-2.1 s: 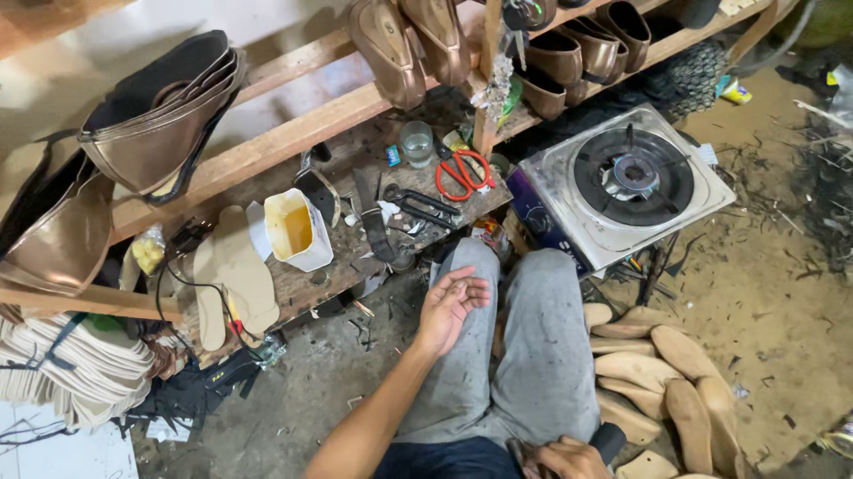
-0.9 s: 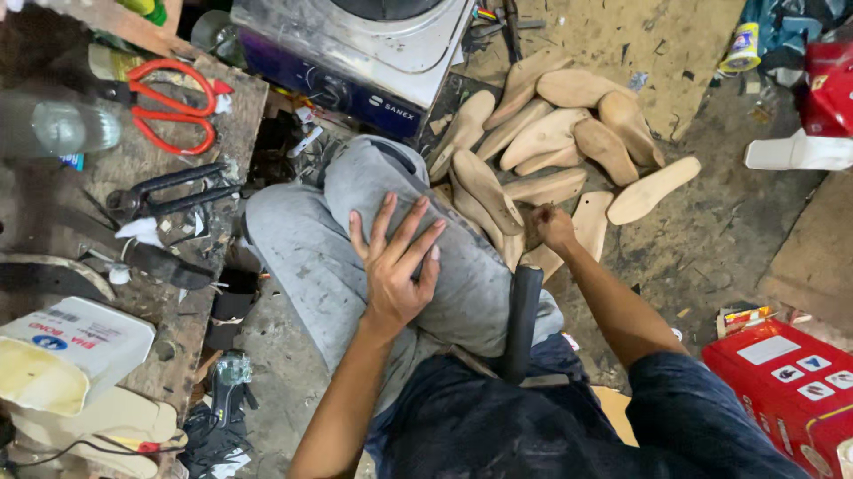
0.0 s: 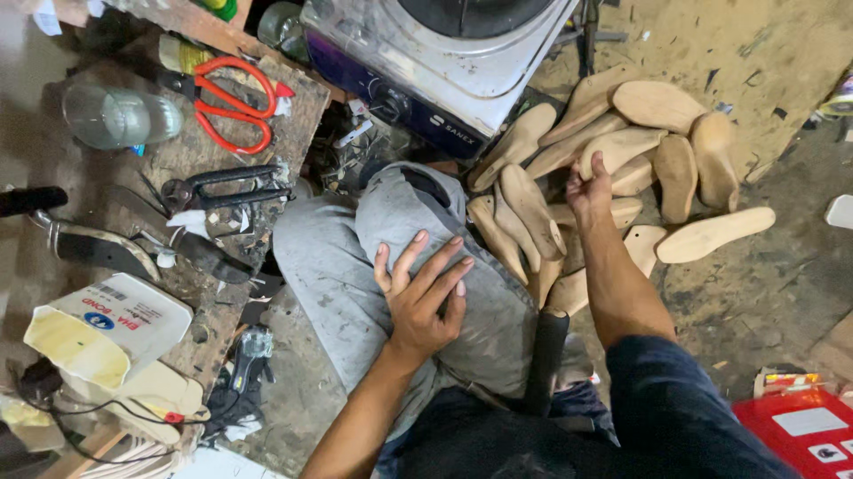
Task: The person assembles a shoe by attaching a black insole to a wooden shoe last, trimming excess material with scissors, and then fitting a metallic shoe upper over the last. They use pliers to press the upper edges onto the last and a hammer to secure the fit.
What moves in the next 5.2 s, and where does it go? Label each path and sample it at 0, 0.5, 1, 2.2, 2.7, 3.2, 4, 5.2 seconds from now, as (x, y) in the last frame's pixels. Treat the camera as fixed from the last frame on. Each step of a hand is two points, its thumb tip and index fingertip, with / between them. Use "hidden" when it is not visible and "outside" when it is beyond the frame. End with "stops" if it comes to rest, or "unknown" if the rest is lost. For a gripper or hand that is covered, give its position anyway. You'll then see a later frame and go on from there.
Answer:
wooden shoe last: (618, 148) (594, 277) (348, 315) (318, 308) (311, 309) (314, 300) (346, 297) (213, 314)
black-edged insole: hidden hidden hidden hidden hidden outside (257, 309) hidden
left hand: (460, 279)/(470, 260) (437, 291)/(473, 264) (372, 300)/(371, 249) outside outside outside (229, 338)/(228, 277) (139, 313)/(211, 207)
right hand: (604, 133)/(589, 140) (675, 270)/(652, 237) (422, 385)/(375, 302) (384, 308)/(349, 269) (378, 306)/(344, 267) (383, 298)/(348, 258) (393, 341)/(386, 287) (377, 408)/(349, 309)

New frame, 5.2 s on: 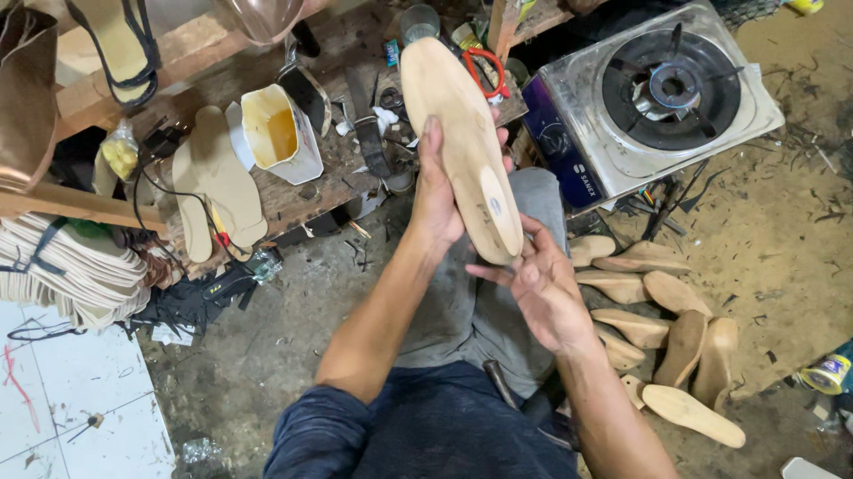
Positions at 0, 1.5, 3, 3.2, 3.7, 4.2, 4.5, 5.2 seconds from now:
wooden shoe last: (461, 149) (543, 226) (517, 217) (511, 216) (497, 215) (504, 212) (497, 223) (542, 232)
black-edged insole: hidden (497, 198) (479, 191) (476, 191) (473, 187) (477, 187) (481, 195) (508, 204)
left hand: (425, 119)/(490, 106) (514, 235)/(553, 200) (479, 205)/(478, 190) (475, 206)/(473, 190) (477, 209)/(473, 191) (474, 205)/(470, 187) (475, 209)/(473, 192) (496, 212)/(496, 200)
right hand: (517, 267)/(509, 216) (564, 248)/(576, 219) (437, 95)/(440, 94) (433, 94)/(436, 91) (370, 67)/(371, 64) (360, 79)/(358, 73) (456, 123)/(447, 118) (521, 286)/(528, 264)

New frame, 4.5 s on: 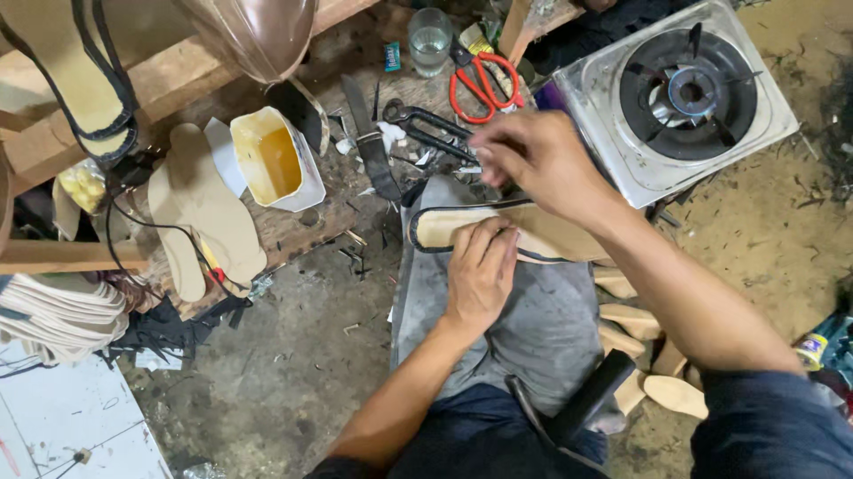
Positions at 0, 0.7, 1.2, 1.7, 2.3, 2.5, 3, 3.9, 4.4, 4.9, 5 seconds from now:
wooden shoe last: (540, 261) (586, 269) (585, 272) (559, 271) (565, 272) (563, 269) (560, 268) (559, 266) (568, 238) (529, 178) (528, 181)
black-edged insole: (520, 230) (549, 239) (549, 241) (547, 242) (549, 243) (549, 241) (544, 241) (544, 233) (570, 215) hidden hidden
black-handled hammer: (584, 402) (584, 402) (603, 367) (598, 280) (611, 296) (605, 290) (591, 279) (588, 292) (591, 416) (593, 428) (593, 428)
left hand: (512, 244)/(513, 229) (535, 247)/(537, 236) (535, 245)/(537, 234) (534, 246)/(536, 235) (541, 244)/(534, 217) (536, 240)/(541, 226) (547, 245)/(519, 199) (542, 247)/(535, 206) (549, 257)/(567, 196) (504, 162)/(558, 158) (502, 167)/(556, 159)
right hand: (489, 152)/(479, 146) (559, 319)/(567, 296) (605, 386)/(602, 360) (595, 302)/(581, 289) (601, 314)/(591, 310) (600, 309)/(586, 302) (590, 304)/(580, 296) (583, 322)/(579, 314) (634, 350)/(621, 345) (578, 311)/(566, 303) (565, 312)/(564, 289)

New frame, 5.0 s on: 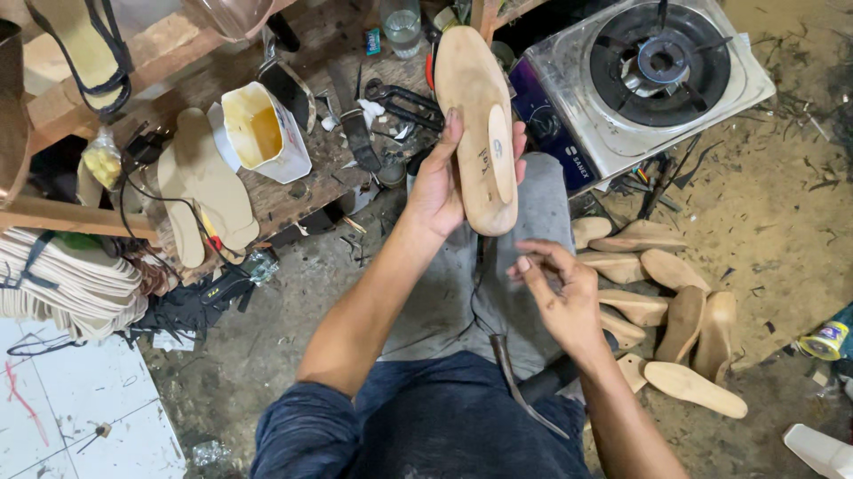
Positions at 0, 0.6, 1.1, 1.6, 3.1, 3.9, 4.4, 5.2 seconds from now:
wooden shoe last: (477, 132) (469, 135) (457, 210) (408, 280) (461, 296) (457, 308) (429, 324) (432, 321)
black-edged insole: hidden hidden (431, 114) (378, 195) (497, 224) (478, 220) (451, 256) (463, 251)
red-handled scissors: (432, 69) (432, 69) (432, 69) (432, 49) (533, 296) (541, 295) (559, 298) (560, 290)
left hand: (448, 116)/(504, 112) (438, 137)/(494, 122) (440, 164)/(436, 148) (385, 224)/(391, 220) (463, 235)/(465, 211) (476, 267)/(481, 241) (477, 301)/(488, 265) (477, 296)/(484, 264)
right hand: (521, 261)/(522, 240) (493, 253)/(510, 207) (476, 315)/(489, 251) (469, 88)/(467, 75) (519, 284)/(535, 277) (523, 289)/(542, 276) (543, 313)/(562, 282) (546, 285)/(567, 277)

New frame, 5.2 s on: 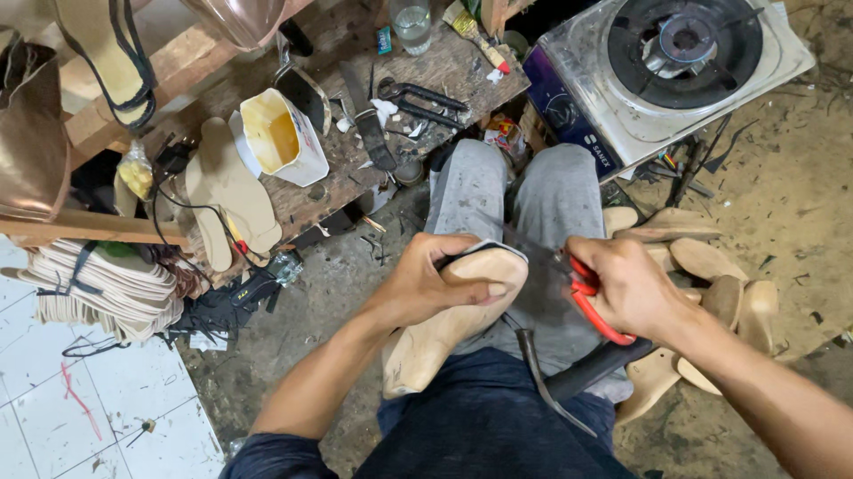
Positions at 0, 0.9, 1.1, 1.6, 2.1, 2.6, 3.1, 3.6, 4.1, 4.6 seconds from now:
wooden shoe last: (450, 319) (546, 252) (422, 159) (355, 146) (342, 130) (353, 170) (426, 211) (431, 204) (524, 198) (525, 196)
black-edged insole: (480, 247) (564, 147) (423, 96) (375, 111) (379, 103) (337, 107) hidden hidden hidden hidden
red-handled scissors: (581, 285) (652, 218) (567, 254) (528, 264) (523, 266) (536, 206) (471, 68) (474, 61) stops
left hand: (496, 293)/(502, 261) (525, 337)/(531, 275) (499, 250)/(482, 206) (466, 214)/(433, 171) (453, 228)/(425, 180) (441, 244)/(418, 208) (470, 267)/(452, 236) (487, 251)/(473, 227) (484, 250)/(469, 219) (458, 224)/(442, 174)
right hand: (569, 280)/(590, 271) (610, 250)/(612, 218) (553, 251)/(534, 240) (483, 263)/(519, 237) (497, 257)/(525, 253) (514, 195)/(541, 200) (475, 83)/(486, 59) (509, 223)/(517, 227) (599, 195)/(601, 206) (617, 191)/(627, 190)

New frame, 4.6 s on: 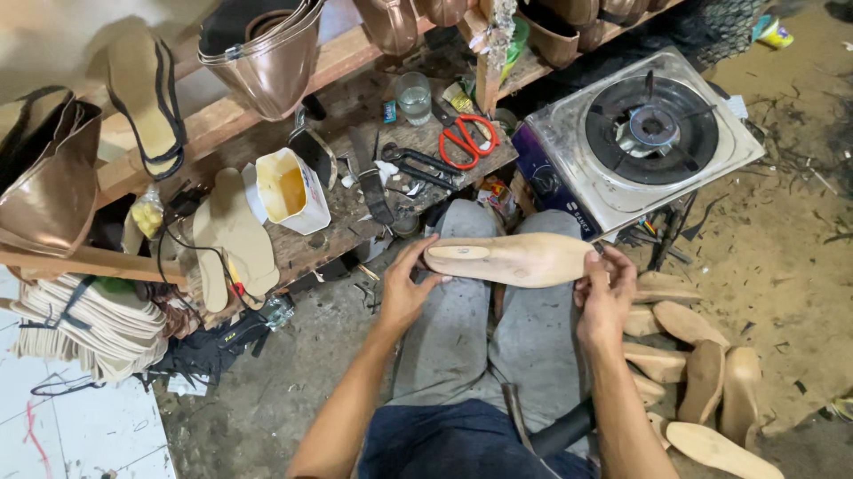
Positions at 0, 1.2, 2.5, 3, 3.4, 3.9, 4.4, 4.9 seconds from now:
stack of metallic shoe uppers: (263, 53) (467, 219) (218, 41) (269, 76) stops
single metallic shoe upper: hidden (494, 245) (693, 248) (692, 229) (728, 42) (775, 88) (657, 123) (661, 60)
left hand: (448, 281)/(435, 234) (456, 288)/(474, 278) (300, 48)/(266, 8) (592, 244)/(621, 202) (653, 82)/(641, 74) (701, 98)/(699, 82) (616, 106)/(620, 86) (604, 93)/(613, 78)
right hand: (596, 258)/(605, 257) (477, 311)/(498, 249) (671, 335)/(683, 329) (619, 316)/(675, 286) (521, 324)/(524, 308) (520, 326)/(515, 316) stops

